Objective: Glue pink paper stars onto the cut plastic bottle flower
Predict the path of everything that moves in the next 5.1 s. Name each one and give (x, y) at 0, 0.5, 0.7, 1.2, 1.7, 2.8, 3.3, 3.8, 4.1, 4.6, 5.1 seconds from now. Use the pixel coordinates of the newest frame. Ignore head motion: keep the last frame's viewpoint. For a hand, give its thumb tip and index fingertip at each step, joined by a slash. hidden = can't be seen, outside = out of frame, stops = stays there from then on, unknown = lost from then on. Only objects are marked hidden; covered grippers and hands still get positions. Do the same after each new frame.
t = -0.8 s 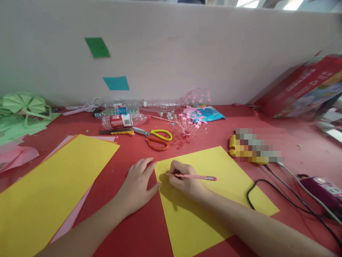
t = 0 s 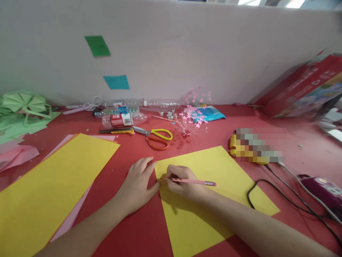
pink pencil: (190, 181) (194, 160) (198, 159) (191, 180) (190, 182) (191, 182) (192, 182) (193, 183) stops
right hand: (170, 182)/(173, 183) (174, 158)/(176, 167) (175, 164)/(176, 166) (168, 185)/(169, 183) (169, 184)/(170, 186) (169, 186)/(169, 189) (168, 181)/(170, 183) (171, 183)/(172, 184) (173, 186)/(174, 186) (173, 187)/(174, 187) (170, 186)/(172, 187)

